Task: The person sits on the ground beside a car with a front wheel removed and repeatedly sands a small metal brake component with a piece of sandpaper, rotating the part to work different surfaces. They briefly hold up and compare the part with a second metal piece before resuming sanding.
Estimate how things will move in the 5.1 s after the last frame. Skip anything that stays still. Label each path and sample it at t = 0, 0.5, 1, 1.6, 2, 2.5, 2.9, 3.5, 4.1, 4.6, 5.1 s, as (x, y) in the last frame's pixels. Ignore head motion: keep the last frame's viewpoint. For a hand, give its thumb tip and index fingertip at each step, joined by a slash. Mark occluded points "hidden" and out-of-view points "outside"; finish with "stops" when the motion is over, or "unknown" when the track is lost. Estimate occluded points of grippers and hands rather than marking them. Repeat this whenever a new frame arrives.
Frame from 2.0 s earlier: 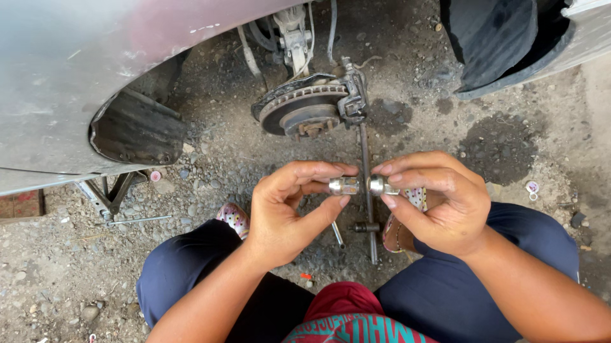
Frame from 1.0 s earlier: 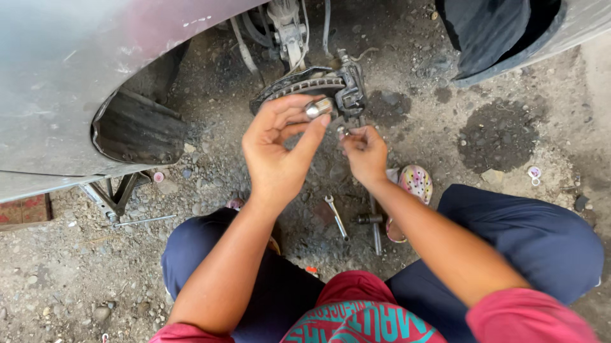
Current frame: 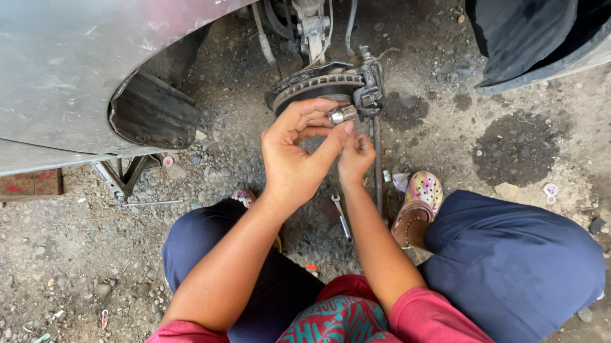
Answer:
chrome lug nut: (343, 114) (341, 117) (334, 120) (334, 121) (352, 143) (363, 165) (344, 183) (337, 197) (360, 168) (369, 176) (385, 184)
folded brown sandpaper: hidden hidden hidden hidden hidden hidden hidden hidden (375, 148) (408, 179) (417, 176)
left hand: (345, 128)/(335, 106) (344, 131)/(334, 108) (336, 134)/(327, 112) (337, 134)/(327, 112) (353, 157)/(341, 137) (363, 178)/(352, 160) (343, 192)/(339, 169) (336, 207)/(337, 184) (357, 179)/(361, 160) (362, 192)/(361, 168) (378, 199)/(379, 182)
right hand: (350, 121)/(346, 126) (353, 118)/(338, 122) (356, 117)/(336, 125) (361, 117)/(333, 126) (343, 126)/(337, 127) (356, 119)/(341, 134) (344, 137)/(344, 155) (306, 197)/(310, 183) (371, 156)/(371, 139) (395, 174)/(406, 156) (406, 161)/(416, 151)

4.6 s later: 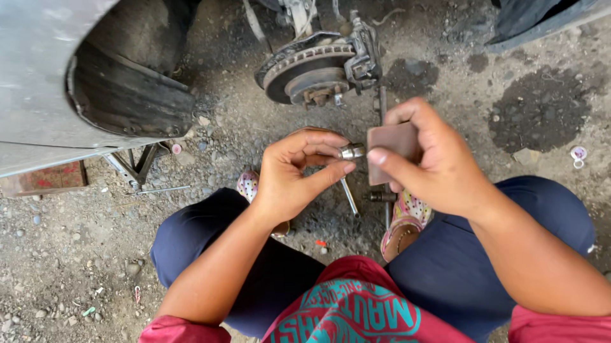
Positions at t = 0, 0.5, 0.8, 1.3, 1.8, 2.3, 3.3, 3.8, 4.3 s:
chrome lug nut: (352, 152) (367, 159) (369, 169) (377, 161) (373, 153) (371, 156) (374, 153) (367, 150) (369, 141)
folded brown sandpaper: (391, 152) (402, 148) (397, 165) (408, 159) (395, 158) (394, 159) (401, 145) (394, 152) (392, 152)
left hand: (346, 169)/(343, 144) (361, 176)/(360, 158) (365, 180)/(363, 163) (372, 175)/(370, 157) (370, 165)/(369, 147) (368, 168)/(364, 152) (368, 168)/(366, 152) (364, 163)/(363, 147) (364, 156)/(363, 131)
right hand: (377, 148)/(388, 128) (389, 133)/(400, 122) (391, 137)/(406, 128) (398, 137)/(414, 123) (386, 154)/(395, 131) (388, 150)/(394, 133) (386, 146)/(394, 128) (382, 150)/(384, 126) (384, 146)/(379, 130)

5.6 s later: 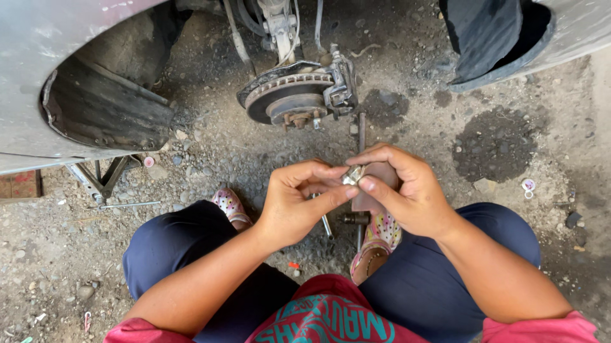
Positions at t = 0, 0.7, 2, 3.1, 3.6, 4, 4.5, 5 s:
chrome lug nut: (353, 175) (354, 180) (353, 186) (354, 180) (353, 202) (364, 210) (353, 209) (357, 212)
folded brown sandpaper: (375, 187) (376, 187) (372, 197) (394, 195) (373, 200) (390, 198) (375, 202) (380, 204)
left hand: (346, 193)/(348, 175) (346, 196)/(346, 181) (345, 200)/(346, 186) (343, 197)/(347, 176) (351, 211)/(352, 190) (357, 226)/(359, 201) (353, 224)/(352, 202) (354, 229)/(353, 206)
right hand: (366, 179)/(355, 166) (364, 179)/(359, 175) (363, 192)/(362, 178) (382, 184)/(373, 172) (368, 200)/(361, 190) (381, 196)/(373, 193) (367, 207)/(351, 196) (374, 208)/(360, 200)

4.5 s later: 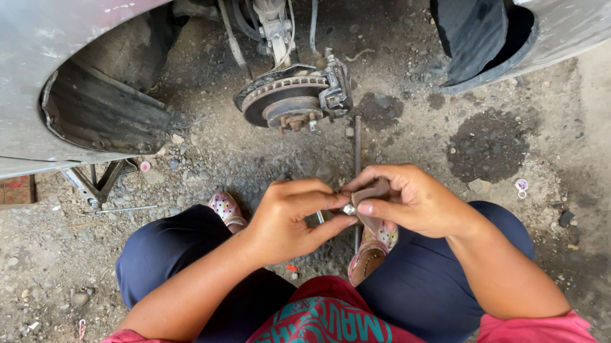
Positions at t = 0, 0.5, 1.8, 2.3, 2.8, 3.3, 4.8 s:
chrome lug nut: (349, 209) (353, 211) (350, 203) (348, 195) (356, 190) (357, 207) (355, 199)
folded brown sandpaper: (370, 202) (375, 203) (378, 195) (373, 192) (380, 187) (369, 186) (373, 191)
left hand: (349, 223)/(348, 202) (350, 228)/(349, 205) (349, 219)/(348, 198) (348, 213)/(344, 192) (354, 210)/(348, 186) (361, 219)/(353, 200) (357, 215)/(349, 194)
right hand: (363, 207)/(347, 196) (370, 207)/(356, 200) (365, 200)/(358, 189) (360, 192)/(354, 183) (381, 174)/(360, 175) (360, 181)/(354, 177) (367, 192)/(358, 189)

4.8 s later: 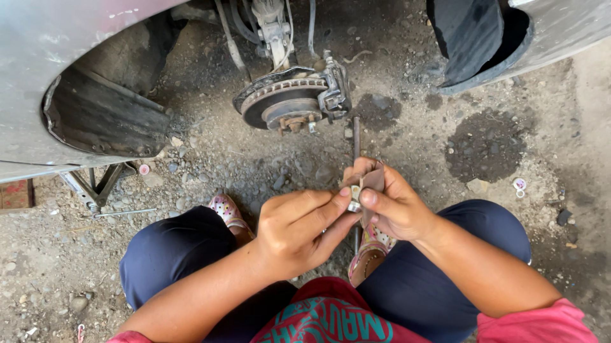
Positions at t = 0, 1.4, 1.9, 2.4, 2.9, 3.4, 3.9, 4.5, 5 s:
chrome lug nut: (354, 199) (361, 186) (353, 189) (354, 185) (351, 185) (356, 192) (348, 182) (348, 179) (355, 185)
folded brown sandpaper: (372, 191) (389, 167) (395, 164) (388, 171) (379, 178) (383, 173) (375, 176) (372, 170) (381, 165)
left hand: (356, 215)/(348, 194) (347, 204)/(349, 180) (343, 200)/(350, 182) (346, 205)/(354, 176) (346, 201)/(352, 178) (355, 214)/(360, 192) (344, 200)/(347, 179) (346, 195)/(347, 174) (353, 202)/(354, 184)
right hand: (367, 193)/(357, 190) (373, 164)/(361, 179) (379, 164)/(373, 179) (366, 180)/(366, 178) (360, 188)/(356, 192) (367, 165)/(364, 165) (357, 187)/(354, 199) (357, 174)/(355, 188) (361, 162)/(352, 172)

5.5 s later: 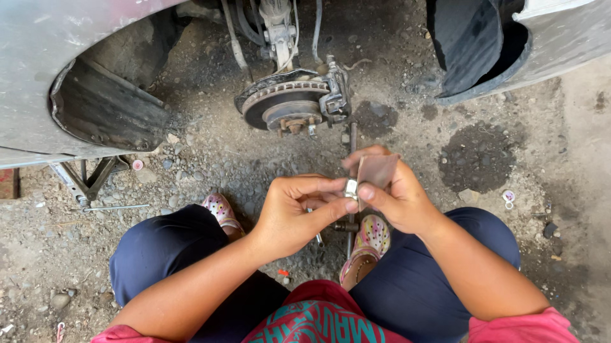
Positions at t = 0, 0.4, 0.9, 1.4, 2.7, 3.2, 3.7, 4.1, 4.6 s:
chrome lug nut: (351, 190) (351, 189) (348, 185) (357, 184) (349, 202) (354, 202) (349, 199) stops
folded brown sandpaper: (376, 174) (381, 172) (372, 164) (394, 129) (376, 184) (386, 177) (380, 169) (367, 170) (370, 162)
left hand: (346, 206)/(350, 188) (349, 207)/(350, 191) (345, 200)/(350, 184) (344, 197)/(351, 177) (349, 222)/(349, 198) (352, 219)/(352, 196) (349, 217)/(352, 182) (344, 212)/(344, 187) (347, 210)/(344, 185)
right hand: (362, 186)/(359, 183) (358, 176)/(361, 200) (354, 174)/(341, 175) (379, 130)/(373, 149) (356, 203)/(353, 204) (363, 178)/(347, 181) (360, 193)/(365, 200) (355, 198)/(349, 192) (354, 181)/(345, 186)

